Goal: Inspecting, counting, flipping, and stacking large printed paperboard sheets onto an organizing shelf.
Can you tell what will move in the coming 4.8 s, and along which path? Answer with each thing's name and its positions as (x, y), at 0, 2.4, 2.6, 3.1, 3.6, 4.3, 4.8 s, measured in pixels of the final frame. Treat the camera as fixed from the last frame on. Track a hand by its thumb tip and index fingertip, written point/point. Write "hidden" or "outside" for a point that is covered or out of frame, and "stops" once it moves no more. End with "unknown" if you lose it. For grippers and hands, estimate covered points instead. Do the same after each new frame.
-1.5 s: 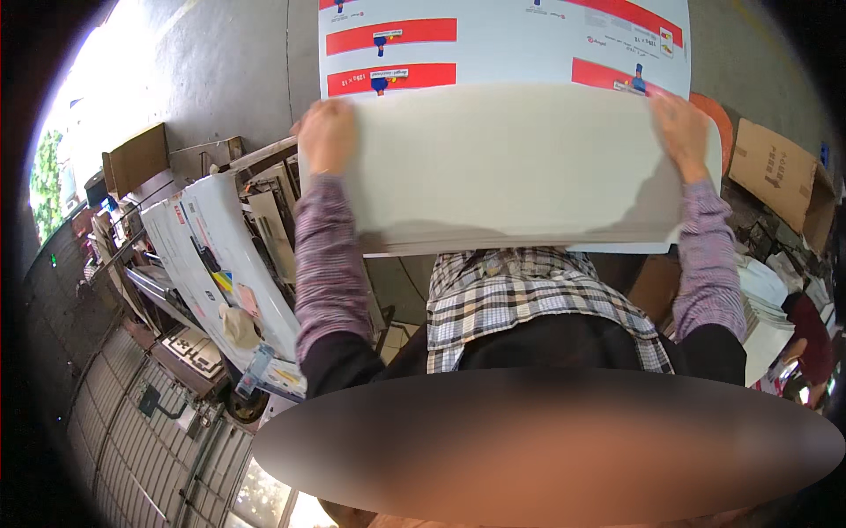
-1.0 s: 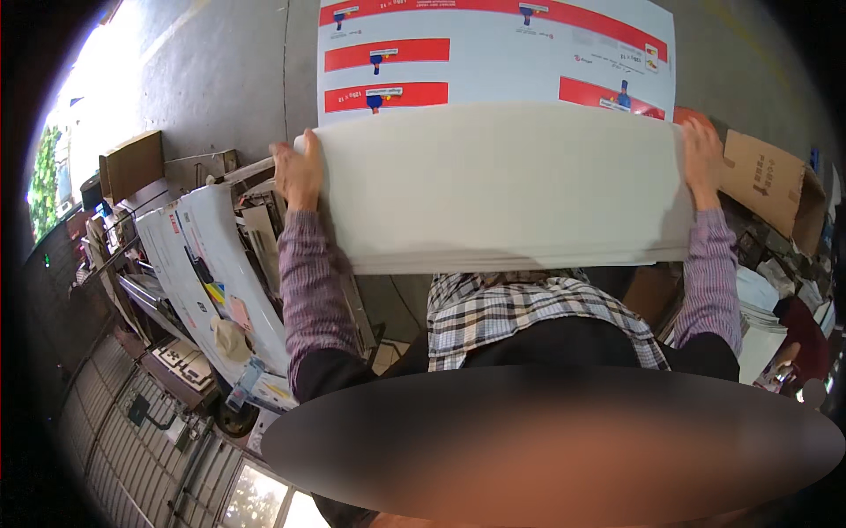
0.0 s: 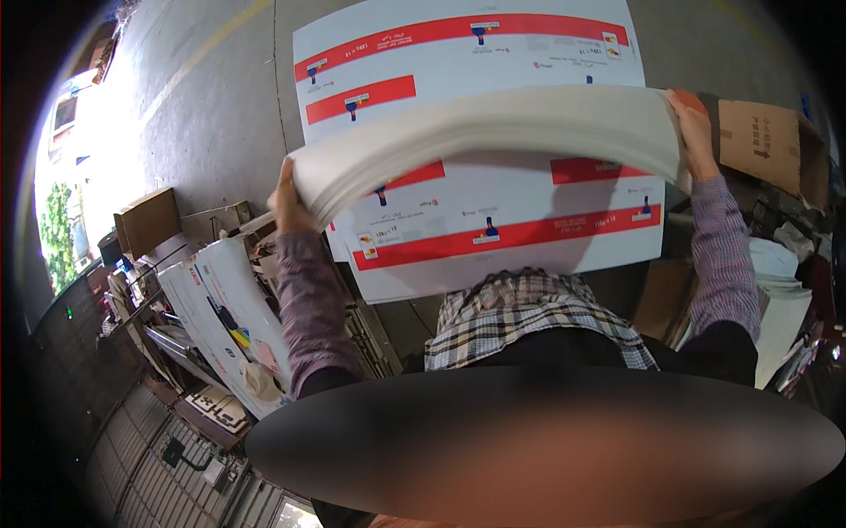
batch of printed paperboard sheets: (489, 124) (747, 368) (753, 380) (761, 376) (776, 374) stops
batch of printed paperboard sheets: (476, 77) (476, 77) (476, 77) (476, 77) (476, 77) (467, 120) (484, 127)
left hand: (289, 158)/(299, 163) (774, 263)/(779, 248) (767, 268)/(769, 258) (771, 270)/(772, 267) (780, 299)/(785, 295) (338, 235)/(323, 230) (339, 242)/(320, 236)
right hand: (671, 94)/(670, 111) (674, 428)/(668, 433) (661, 439)/(663, 435) (663, 439)/(666, 441) (698, 407)/(700, 406) (664, 224)/(662, 227) (665, 221)/(675, 232)

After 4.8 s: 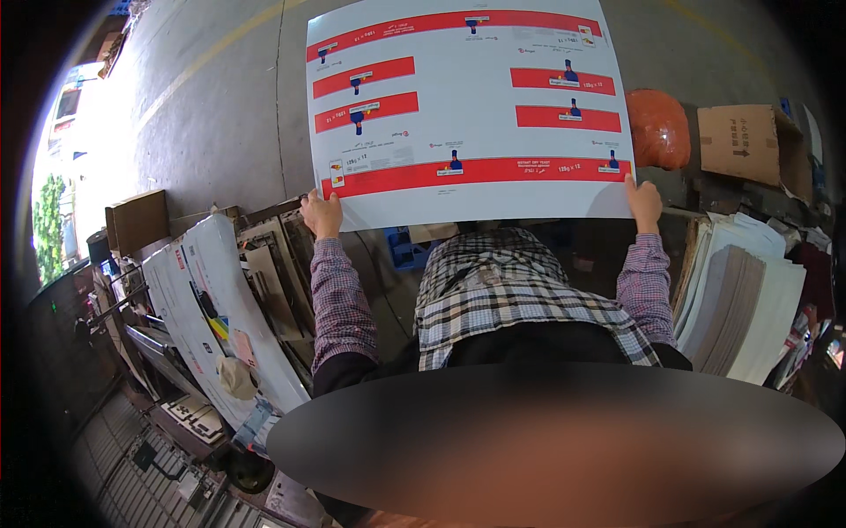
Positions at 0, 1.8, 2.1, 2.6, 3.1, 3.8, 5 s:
batch of printed paperboard sheets: (465, 112) (441, 99) (418, 100) (451, 133) (456, 136) (418, 114) (455, 93)
left hand: (331, 194)/(314, 190) (389, 104)/(361, 79) (329, 142)/(301, 145) (331, 236)/(333, 238) (334, 182)/(343, 186) (351, 222)/(338, 216) (419, 108)/(411, 116)
right hand: (629, 177)/(641, 191) (572, 108)/(573, 86) (551, 104)/(556, 77) (615, 240)/(580, 228) (565, 199)/(553, 177) (493, 25)/(493, 17) (533, 92)/(554, 97)

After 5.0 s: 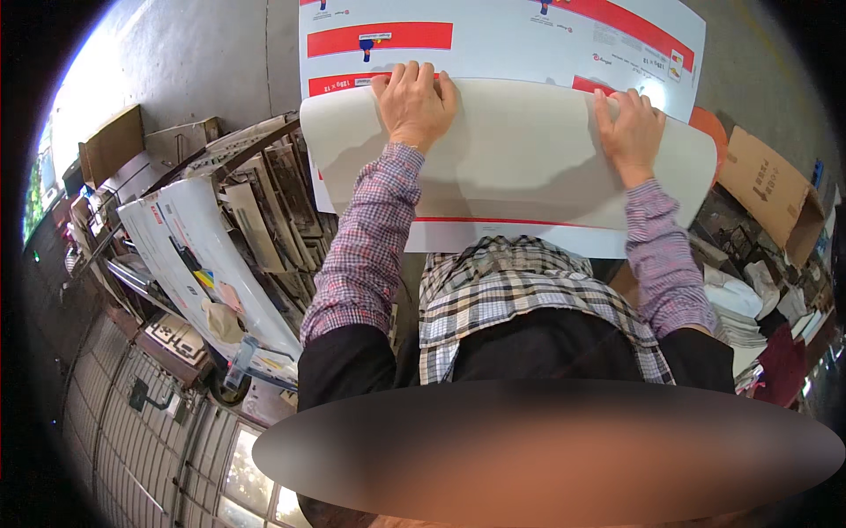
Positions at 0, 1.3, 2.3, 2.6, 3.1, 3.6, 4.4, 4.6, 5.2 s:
batch of printed paperboard sheets: (516, 152) (531, 185) (555, 75) (587, 320) (654, 429) (698, 385) (687, 401) (685, 400) (691, 390)
left hand: (443, 79)/(430, 86) (291, 132)/(282, 158) (280, 55)/(275, 61) (286, 77)/(296, 72) (820, 357)/(821, 346) (788, 376)/(791, 369) (743, 320)/(745, 308) (749, 304)/(746, 297) (744, 304)/(747, 299)
right hand: (594, 99)/(614, 107) (725, 184)/(716, 187) (733, 129)/(745, 139) (693, 338)/(678, 329) (580, 465)/(583, 455) unknown

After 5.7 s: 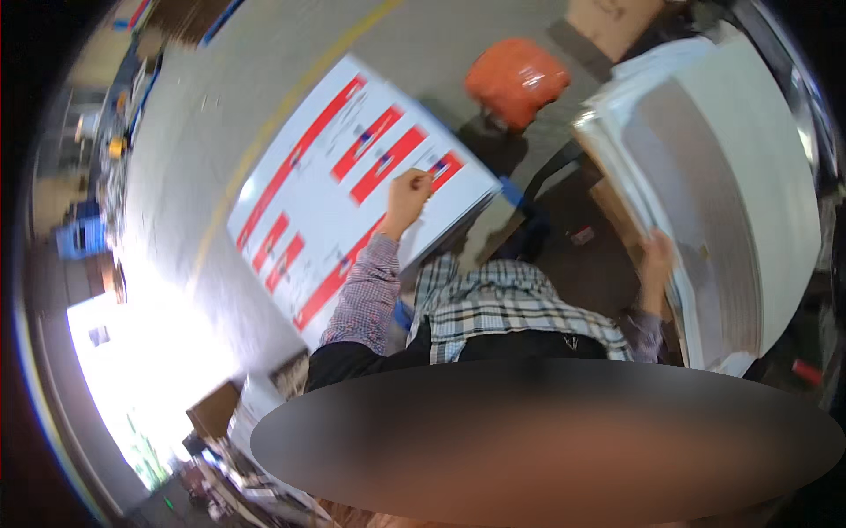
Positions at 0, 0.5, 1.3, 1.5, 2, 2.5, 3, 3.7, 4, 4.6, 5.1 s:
batch of printed paperboard sheets: (337, 205) (321, 217) (299, 234) (291, 241) (286, 265) (315, 265) (315, 277) (324, 263) (334, 238) (323, 245) (315, 279)
left hand: (431, 178)/(433, 179) (324, 323)/(329, 323) (368, 293)/(352, 273) (359, 285)/(354, 281) (302, 269)/(281, 261) (297, 262)/(273, 264) (275, 310)/(282, 309) (316, 325)/(323, 324) (307, 323)/(304, 315) (294, 313)/(285, 311) (315, 224)/(315, 234)
right hand: (656, 242)/(654, 237) (484, 162)/(502, 160) (456, 139)/(464, 129) (435, 235)/(407, 214) (380, 192)/(379, 180) (391, 180)/(382, 157) (385, 183)/(371, 157) (475, 254)/(454, 234) (317, 138)/(325, 125) (321, 143)/(323, 135) (384, 295)/(355, 244)

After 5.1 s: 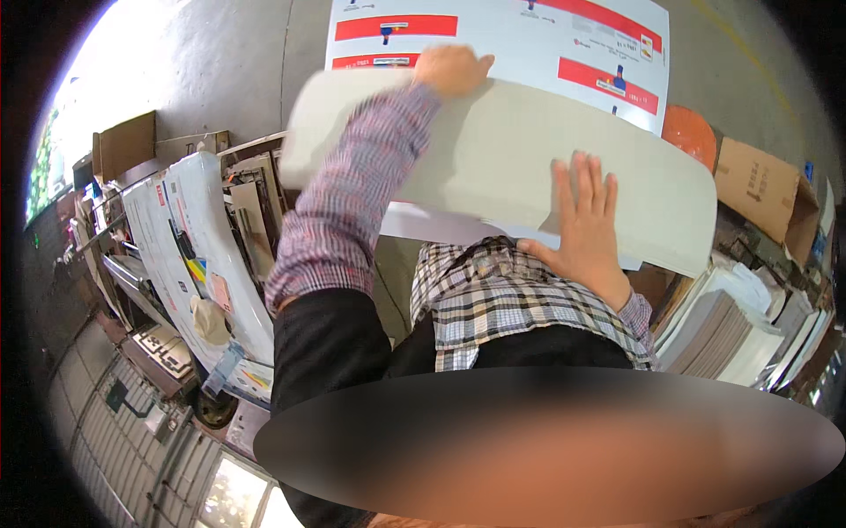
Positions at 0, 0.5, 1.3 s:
left hand: (486, 56)/(464, 58) (475, 82)/(459, 90) (364, 69)/(361, 71)
right hand: (531, 233)/(565, 162) (597, 122)/(610, 129) (664, 143)/(668, 140)

